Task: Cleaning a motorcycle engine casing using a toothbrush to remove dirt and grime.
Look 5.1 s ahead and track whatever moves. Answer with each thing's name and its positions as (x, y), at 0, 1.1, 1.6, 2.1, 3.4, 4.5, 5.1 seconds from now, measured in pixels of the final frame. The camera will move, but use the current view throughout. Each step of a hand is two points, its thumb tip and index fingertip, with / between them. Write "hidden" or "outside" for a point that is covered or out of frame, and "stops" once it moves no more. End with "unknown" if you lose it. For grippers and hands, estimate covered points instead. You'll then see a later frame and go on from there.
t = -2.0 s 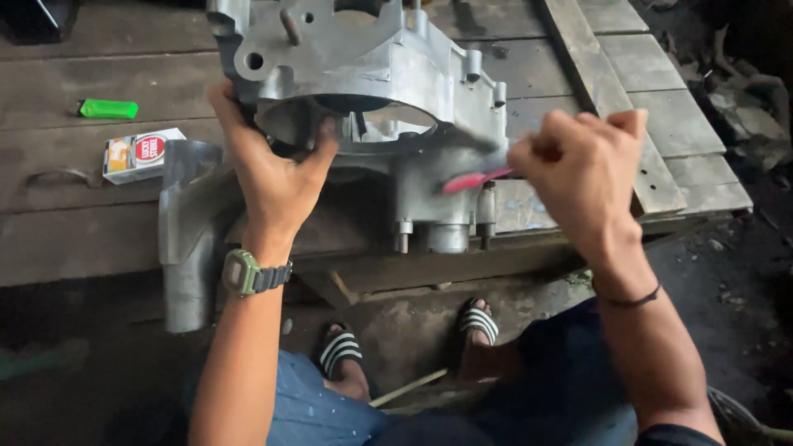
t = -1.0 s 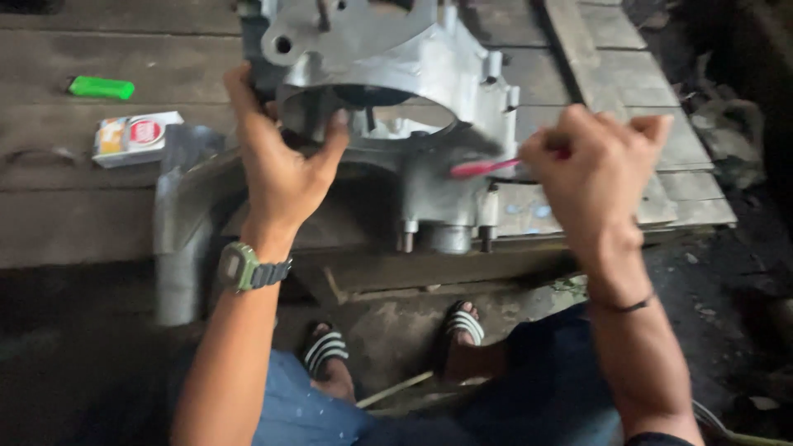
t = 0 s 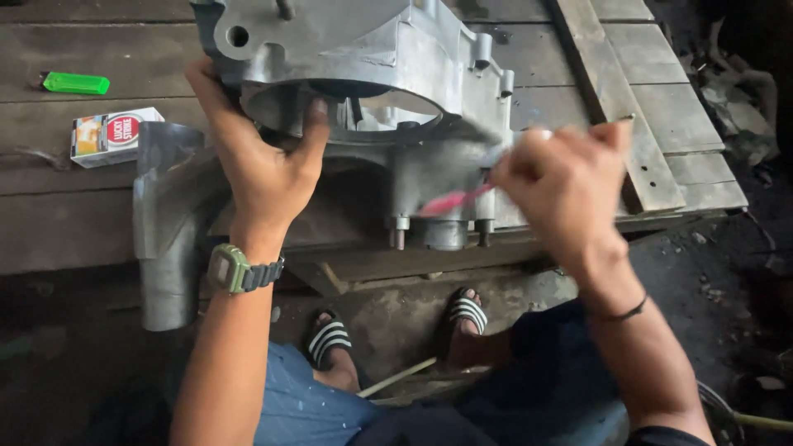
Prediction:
pink toothbrush: (478, 192) (506, 171) (472, 191) (504, 165) (499, 171) (504, 170) (510, 201)
right hand: (502, 144)/(515, 176) (542, 129)/(553, 161) (494, 149)/(515, 178) (542, 127)/(557, 154) (532, 137)/(549, 162) (536, 129)/(550, 162) (528, 187)/(551, 204)

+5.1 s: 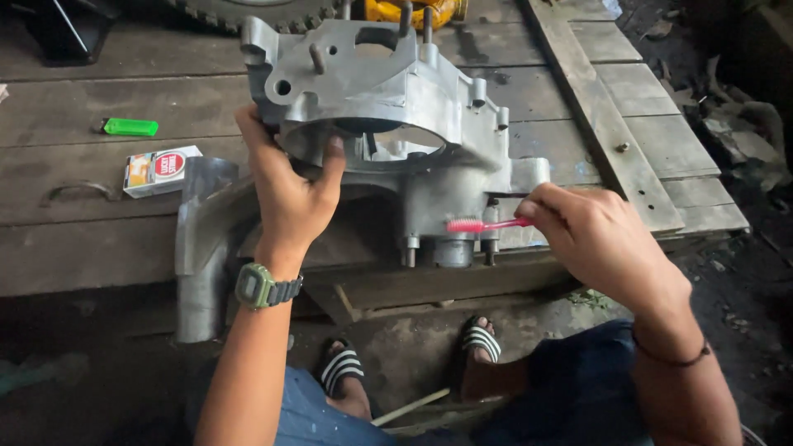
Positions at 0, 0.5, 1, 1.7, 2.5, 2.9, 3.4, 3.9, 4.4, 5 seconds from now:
pink toothbrush: (511, 223) (492, 204) (482, 220) (474, 233) (491, 210) (459, 245) (481, 226) (474, 241) (467, 227) (477, 224)
right hand: (526, 210)/(548, 226) (543, 244)/(510, 196) (530, 272)/(497, 219) (515, 282)/(486, 232) (540, 260)/(503, 208) (518, 286)/(468, 242) (535, 263)/(490, 222) (532, 297)/(481, 235) (519, 278)/(477, 218) (533, 270)/(488, 216)

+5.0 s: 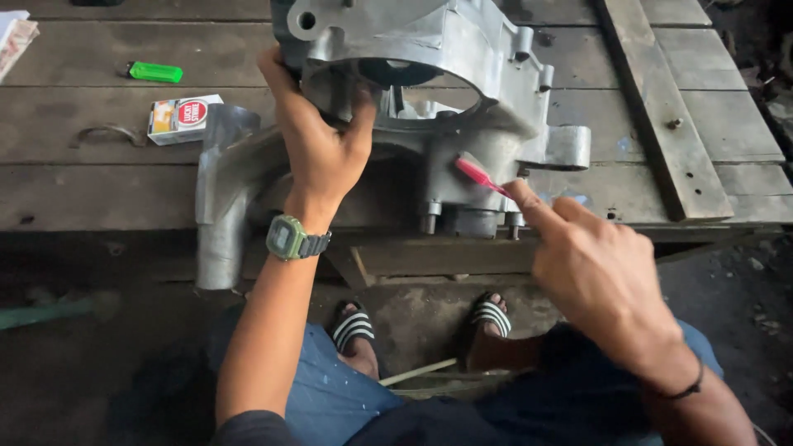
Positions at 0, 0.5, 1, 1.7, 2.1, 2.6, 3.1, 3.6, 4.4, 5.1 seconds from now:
pink toothbrush: (503, 191) (562, 180) (576, 162) (508, 193) (496, 209) (531, 187) (494, 209) (513, 199) (527, 201) (516, 195)
right hand: (558, 244)/(515, 183) (587, 196)/(601, 186) (610, 176)/(613, 165) (546, 222)/(534, 202) (537, 249)/(522, 218) (563, 232)/(556, 199) (541, 256)/(523, 220) (556, 254)/(539, 208) (565, 257)/(555, 216) (546, 255)/(539, 209)

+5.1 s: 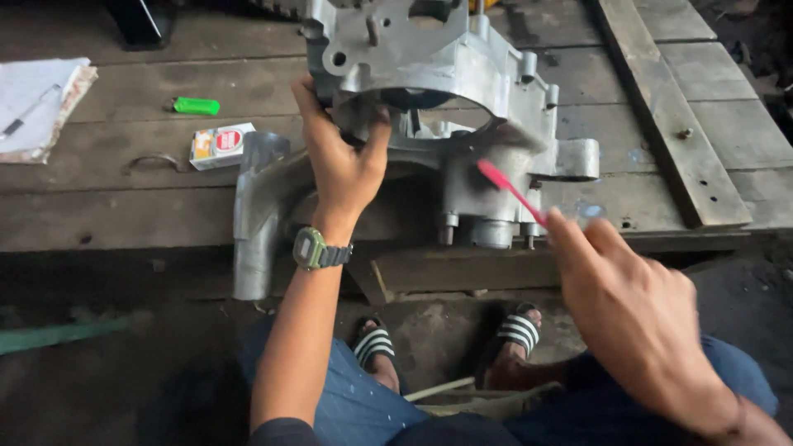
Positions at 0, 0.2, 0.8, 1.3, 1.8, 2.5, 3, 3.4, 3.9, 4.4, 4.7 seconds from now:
pink toothbrush: (528, 207) (525, 197) (540, 200) (531, 221) (549, 210) (511, 204) (534, 207) (551, 196) (546, 180) (535, 167) (535, 164)
left hand: (380, 110)/(338, 94) (383, 112)/(339, 93) (378, 111)/(339, 95) (375, 108)/(339, 96) (373, 109)/(342, 98) (357, 108)/(339, 98) (356, 106)/(341, 96) (356, 107)/(340, 96) (360, 99)/(342, 66) (365, 99)/(337, 36) (363, 102)/(340, 48)
right hand: (560, 263)/(551, 219) (548, 241)/(551, 214) (577, 243)/(563, 212) (571, 256)/(556, 230) (588, 247)/(572, 221) (551, 258)/(532, 218) (565, 250)/(559, 219) (582, 230)/(574, 214) (580, 188)/(568, 184) (557, 166)/(566, 174) (554, 166)/(571, 172)

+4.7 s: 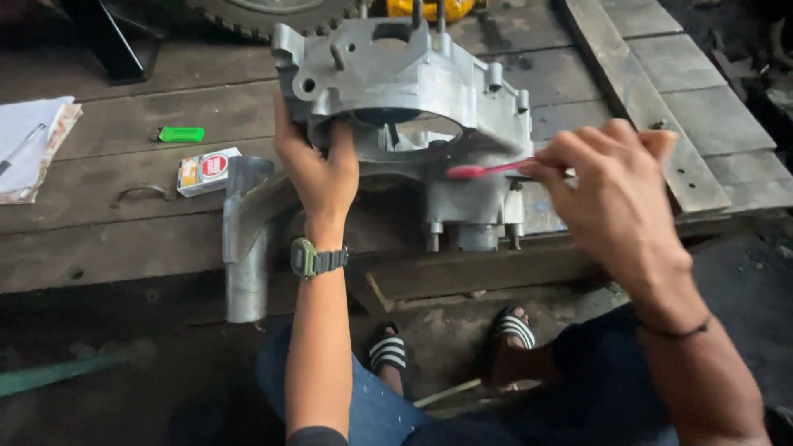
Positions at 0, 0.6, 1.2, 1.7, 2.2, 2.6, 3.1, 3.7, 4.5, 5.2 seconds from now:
pink toothbrush: (511, 166) (509, 160) (431, 177) (456, 178) (422, 177) (429, 178) (437, 177) (445, 177) (510, 181) (549, 180)
left hand: (338, 121)/(310, 72) (337, 123)/(326, 98) (341, 130)/(323, 91) (345, 126)/(323, 92) (314, 122)/(318, 70) (307, 116)/(310, 66) (306, 118)/(317, 72) (307, 117)/(309, 65) (313, 117)/(319, 67) (314, 124)/(314, 65)
right hand: (529, 167)/(546, 171) (520, 163)/(547, 163) (437, 183)/(465, 182) (462, 184)/(503, 188) (431, 185)/(462, 183) (437, 182)/(461, 183) (447, 187)/(473, 181) (457, 185)/(487, 185) (523, 190)/(548, 194) (561, 193)/(584, 205)

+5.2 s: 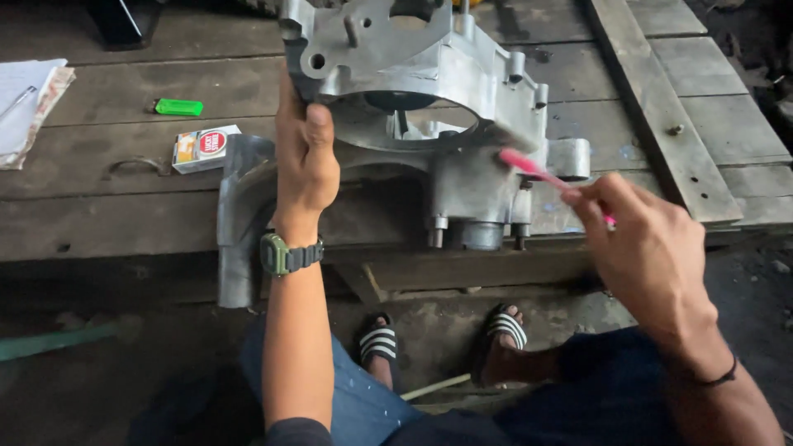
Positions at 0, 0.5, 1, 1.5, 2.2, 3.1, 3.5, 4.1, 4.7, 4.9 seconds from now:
pink toothbrush: (558, 183) (526, 210) (530, 208) (509, 225) (514, 219) (519, 195) (518, 198) (526, 181) (535, 162) (527, 171)
left hand: (317, 109)/(320, 43) (317, 112)/(323, 41) (318, 109)/(318, 42) (318, 106)/(320, 39) (313, 105)/(322, 48) (310, 103)/(337, 79) (314, 113)/(318, 50) (318, 109)/(316, 44) (368, 112)/(324, 61) (367, 116)/(336, 68)
right hand: (570, 198)/(592, 212) (556, 231)/(558, 236) (573, 230)/(568, 232) (548, 255)/(532, 246) (550, 264)/(534, 230) (542, 179)/(555, 189) (535, 166)/(550, 187) (551, 150)/(563, 166) (577, 133)/(581, 155) (548, 140)/(560, 154)

